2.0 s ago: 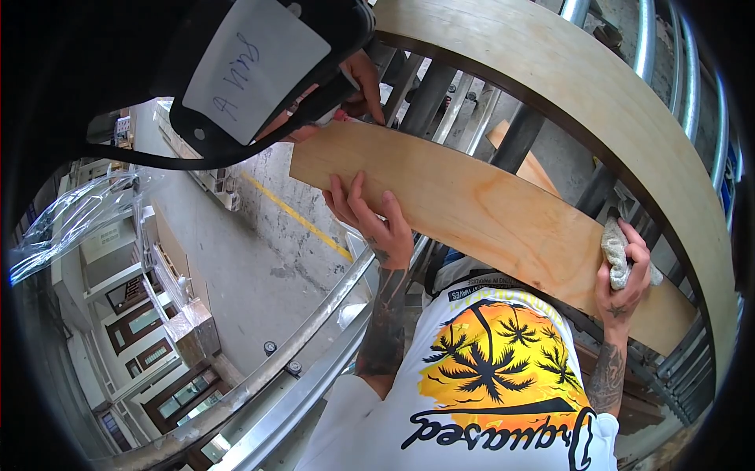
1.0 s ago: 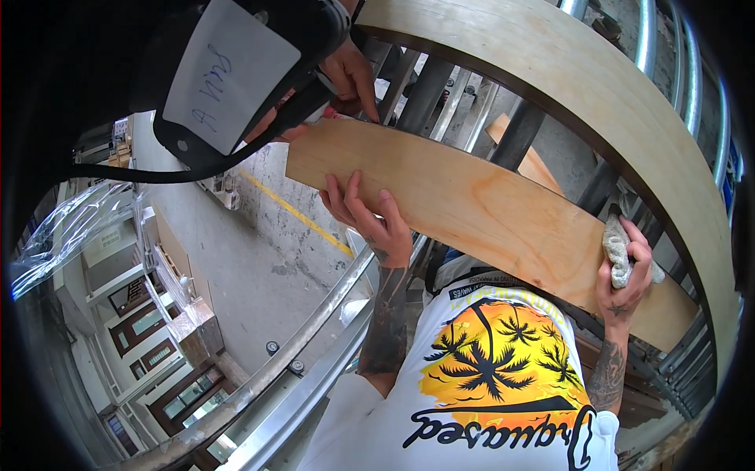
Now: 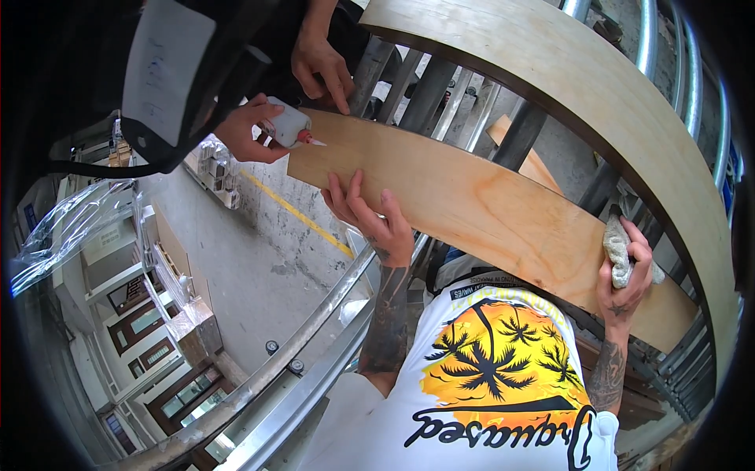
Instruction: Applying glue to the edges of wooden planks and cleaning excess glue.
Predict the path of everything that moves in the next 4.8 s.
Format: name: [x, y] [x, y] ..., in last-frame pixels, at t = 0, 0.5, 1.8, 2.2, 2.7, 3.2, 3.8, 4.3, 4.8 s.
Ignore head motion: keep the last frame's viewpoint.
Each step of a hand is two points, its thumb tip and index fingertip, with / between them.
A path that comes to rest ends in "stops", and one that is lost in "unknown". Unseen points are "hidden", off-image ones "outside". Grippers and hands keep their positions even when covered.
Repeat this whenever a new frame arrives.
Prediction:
grey cloth rag: hidden [538, 211] [461, 137] [413, 120] [460, 118] [467, 143] [381, 125] [600, 230] [543, 214]
short light wooden plank: [483, 208] [475, 200] [464, 211] [459, 221] [463, 224] [451, 217] [455, 225] [476, 231] [457, 213]
left hand: [386, 192]/[358, 173] [379, 190]/[348, 175] [326, 179]/[303, 173] [321, 185]/[300, 178] [319, 183]/[298, 180] [326, 187]/[299, 184] [322, 185]/[302, 179] stops

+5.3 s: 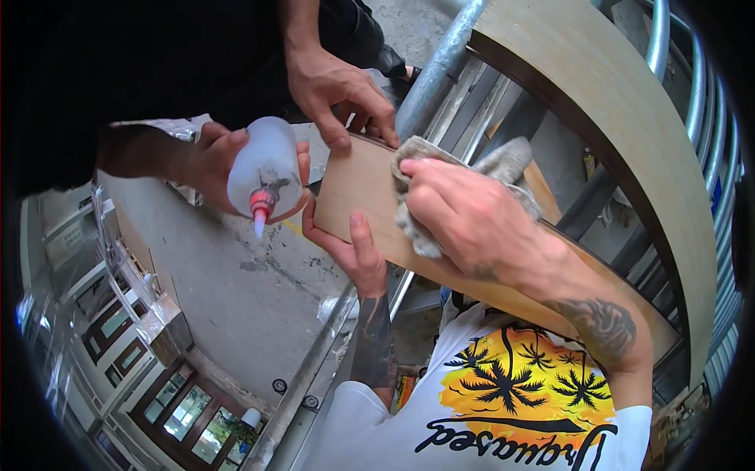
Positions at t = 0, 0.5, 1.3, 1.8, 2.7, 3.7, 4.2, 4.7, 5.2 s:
grey cloth rag: [439, 188] [576, 277] [629, 307] stops
short light wooden plank: [501, 268] [503, 255] [539, 263] [537, 261] [520, 264] stops
left hand: [359, 216]/[311, 198] [356, 201]/[316, 188] [378, 206]/[328, 200] [474, 203]/[453, 166] [394, 201]/[366, 180] [354, 200]/[336, 188] [350, 193]/[334, 179] [353, 194]/[345, 181] [352, 194]/[344, 180]
right hand: [430, 232]/[428, 210] [575, 296]/[586, 284] [631, 315]/[641, 306] stops

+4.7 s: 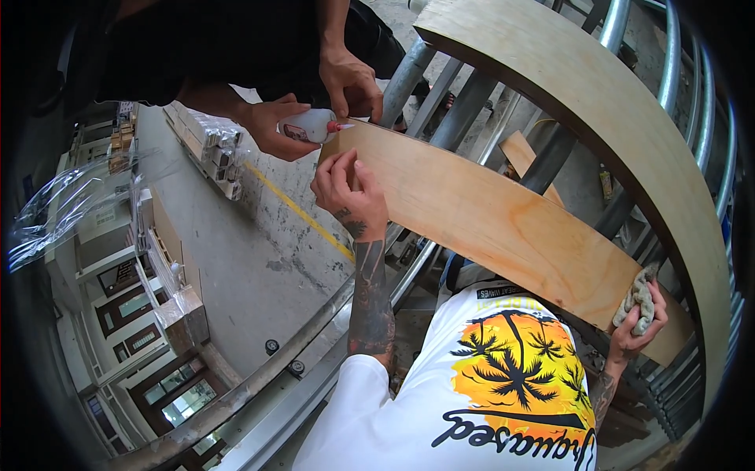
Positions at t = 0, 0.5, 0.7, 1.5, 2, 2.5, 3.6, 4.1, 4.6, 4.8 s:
grey cloth rag: [637, 303] [636, 302] [637, 303] [638, 302] [637, 300] [637, 298] [636, 298] [638, 301] [613, 268] [563, 228]
left hand: [360, 164]/[354, 153] [359, 164]/[354, 153] [366, 165]/[361, 153] [404, 164]/[394, 134] [409, 160]/[397, 128] [411, 159]/[399, 131] [402, 165]/[401, 152] [404, 168]/[401, 154] [403, 172]/[402, 158] [406, 179]/[404, 164]
right hand: [639, 307]/[649, 297] [639, 307]/[650, 297] [639, 307]/[650, 297] [640, 308]/[650, 297] [639, 303]/[649, 296] [639, 300]/[649, 291] [638, 302]/[648, 297] [639, 305]/[650, 297] [613, 274]/[624, 263] [571, 246]/[580, 221]

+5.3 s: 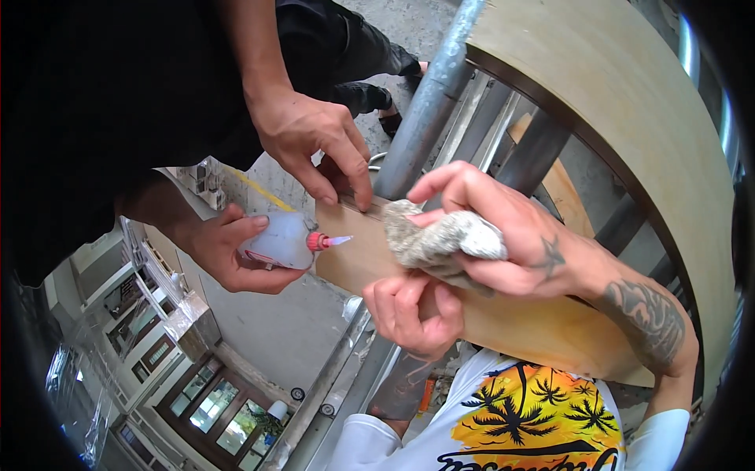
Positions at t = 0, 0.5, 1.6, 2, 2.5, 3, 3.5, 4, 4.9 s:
grey cloth rag: [439, 240] [530, 251] [629, 325] stops
short light wooden plank: [513, 316] [515, 311] [546, 294] [540, 285] [539, 288] [544, 289] [543, 293] [542, 294] [540, 299]
left hand: [440, 280]/[425, 271] [441, 272]/[435, 257] [382, 279]/[364, 264] [387, 252]/[341, 241] [393, 254]/[343, 244] [395, 255]/[340, 244] [398, 261]/[343, 243] [397, 264]/[342, 245] [332, 241]/[301, 237]
right hand: [468, 252]/[456, 221] [557, 256]/[537, 220] [625, 332]/[641, 331] [631, 336]/[645, 329] stops

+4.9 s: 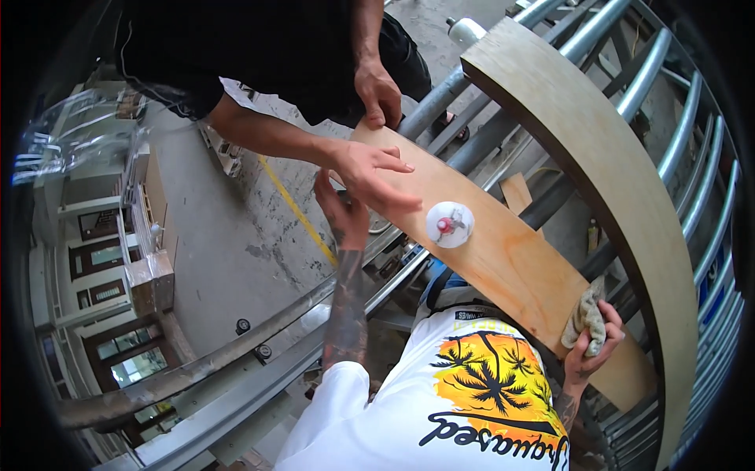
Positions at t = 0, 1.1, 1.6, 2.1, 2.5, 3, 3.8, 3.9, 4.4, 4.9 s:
short light wooden plank: [501, 257] [506, 256] [506, 255] [503, 254] [501, 252] [501, 255] [503, 256] [503, 256] [502, 256] [491, 243]
left hand: [351, 182]/[330, 169] [370, 120]/[376, 123] [370, 123]/[380, 123] [366, 128]/[375, 125] [367, 119]/[373, 121] [371, 111]/[377, 118] [366, 112]/[371, 115] [364, 112]/[369, 115] [348, 122]/[355, 118] [344, 136]/[355, 135]

